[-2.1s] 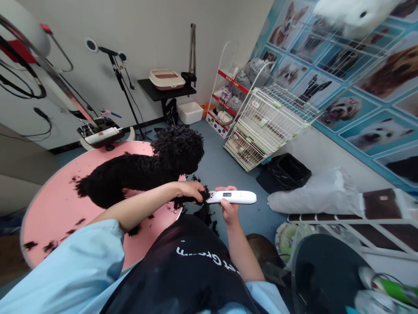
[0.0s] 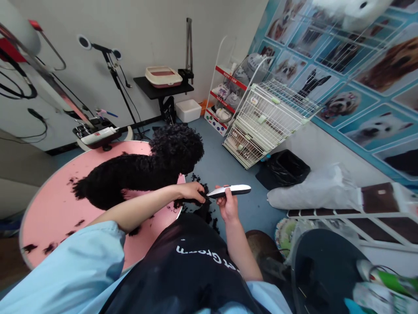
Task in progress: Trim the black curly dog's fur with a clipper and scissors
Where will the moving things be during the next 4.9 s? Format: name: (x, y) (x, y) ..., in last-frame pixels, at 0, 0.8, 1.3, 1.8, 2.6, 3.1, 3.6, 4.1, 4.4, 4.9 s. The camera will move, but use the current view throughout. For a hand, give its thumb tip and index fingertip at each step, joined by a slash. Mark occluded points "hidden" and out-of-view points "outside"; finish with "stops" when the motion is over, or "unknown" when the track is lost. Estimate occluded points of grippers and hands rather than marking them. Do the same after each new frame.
white electric pet clipper: (229, 190) (219, 189) (220, 191) (229, 203) (228, 225) (217, 220) (213, 231) (213, 226) (213, 224) (222, 233)
left hand: (205, 203)/(201, 201) (203, 193)/(199, 195) (203, 194)/(201, 196) (201, 200)/(204, 192) (201, 192)/(208, 187) (210, 192)/(209, 188) (211, 193)/(211, 190) (211, 190)/(211, 190) (211, 191)/(212, 190) (208, 196)/(213, 191)
right hand: (227, 186)/(225, 187) (219, 184)/(214, 188) (219, 187)/(215, 188) (219, 202)/(226, 195) (212, 219)/(221, 210) (203, 220)/(211, 208) (198, 223)/(210, 217) (197, 219)/(211, 214) (198, 221)/(211, 210) (209, 223)/(218, 216)

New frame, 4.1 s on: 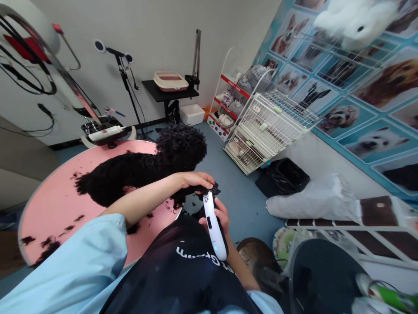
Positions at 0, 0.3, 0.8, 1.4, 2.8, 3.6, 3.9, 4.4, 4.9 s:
white electric pet clipper: (214, 227) (215, 225) (224, 234) (235, 228) (231, 224) (237, 210) (243, 202) (239, 201) (223, 214)
left hand: (214, 191)/(214, 191) (214, 192)/(215, 192) (211, 196)/(216, 192) (212, 196)/(216, 193) (207, 197)/(214, 195) (209, 195)/(213, 195) (210, 196)/(215, 194) (210, 198)/(214, 197) (213, 192)/(208, 195)
right hand: (199, 219)/(213, 214) (200, 221)/(214, 211) (210, 224)/(220, 217) (220, 222)/(228, 212) (217, 221)/(224, 210) (226, 213)/(228, 203) (236, 198)/(237, 197) (231, 199)/(234, 198) (215, 212)/(225, 201)

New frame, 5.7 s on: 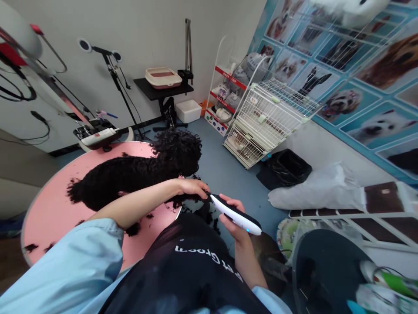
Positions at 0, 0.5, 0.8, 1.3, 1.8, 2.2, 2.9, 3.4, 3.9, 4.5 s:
white electric pet clipper: (235, 215) (232, 203) (235, 197) (235, 198) (233, 190) (232, 191) (225, 198) (229, 200) (229, 193) (226, 195)
left hand: (207, 200)/(208, 198) (204, 203)/(205, 201) (206, 201)/(204, 199) (206, 198)/(207, 195) (206, 195)/(203, 195) (207, 197)/(203, 195) (206, 198)/(205, 194) stops
right hand: (222, 214)/(228, 203) (220, 208)/(223, 195) (229, 208)/(225, 194) (229, 197)/(231, 192) (234, 191)/(229, 188) (229, 189)/(227, 188) (224, 192)/(219, 193) (224, 195)/(223, 193) (225, 191)/(225, 190) (219, 194)/(221, 189)

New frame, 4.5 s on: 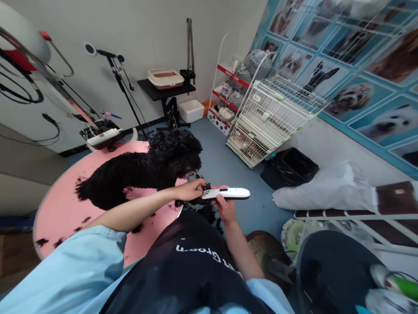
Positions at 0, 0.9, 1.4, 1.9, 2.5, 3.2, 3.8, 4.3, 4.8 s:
white electric pet clipper: (226, 194) (203, 223) (177, 228) (195, 210) (194, 188) (193, 201) (195, 187) (193, 185) (199, 178)
black curly dog: (143, 168) (146, 170) (148, 171) (148, 171) (150, 172) (155, 172) (152, 175) stops
left hand: (201, 194)/(205, 190) (141, 233)/(144, 232) (174, 193)/(179, 204) (178, 200)/(176, 200) (185, 197)/(183, 202) (188, 198)/(189, 206) (188, 199)/(190, 208) (188, 197)/(190, 205) (184, 200)/(185, 205)
right hand: (218, 193)/(221, 188) (193, 235)/(192, 224) (181, 231)/(179, 224) (196, 216)/(192, 210) (191, 189)/(189, 192) (189, 190)/(192, 192) (193, 192)/(193, 191) (190, 189)/(191, 190) (196, 180)/(195, 180)

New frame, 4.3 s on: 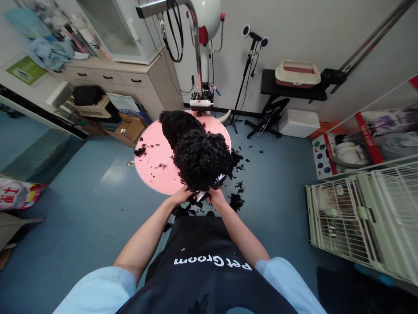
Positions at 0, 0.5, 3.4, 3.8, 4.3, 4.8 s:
white electric pet clipper: (212, 186) (223, 187) (228, 192) (221, 186) (218, 190) (218, 196)
right hand: (206, 186)/(208, 188) (218, 185)/(220, 185) (221, 195)/(224, 188) (209, 192)/(212, 187) (209, 193)/(210, 191) (211, 198)/(209, 195)

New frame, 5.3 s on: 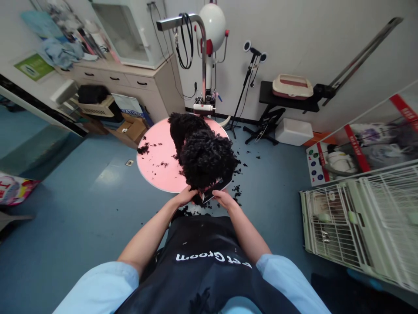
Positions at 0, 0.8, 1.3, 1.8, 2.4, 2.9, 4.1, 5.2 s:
white electric pet clipper: (215, 191) (226, 197) (239, 206) (247, 224) (224, 211) (214, 207) (217, 212) (234, 197)
black curly dog: (201, 149) (201, 147) (201, 146) (189, 140) (181, 136) (177, 133) (179, 127) (185, 126)
right hand: (213, 191)/(212, 187) (222, 201)/(226, 200) (235, 210)/(237, 207) (232, 217)/(245, 211) (212, 206)/(222, 199) (205, 200)/(217, 197) (208, 200)/(221, 201) (229, 188)/(234, 189)

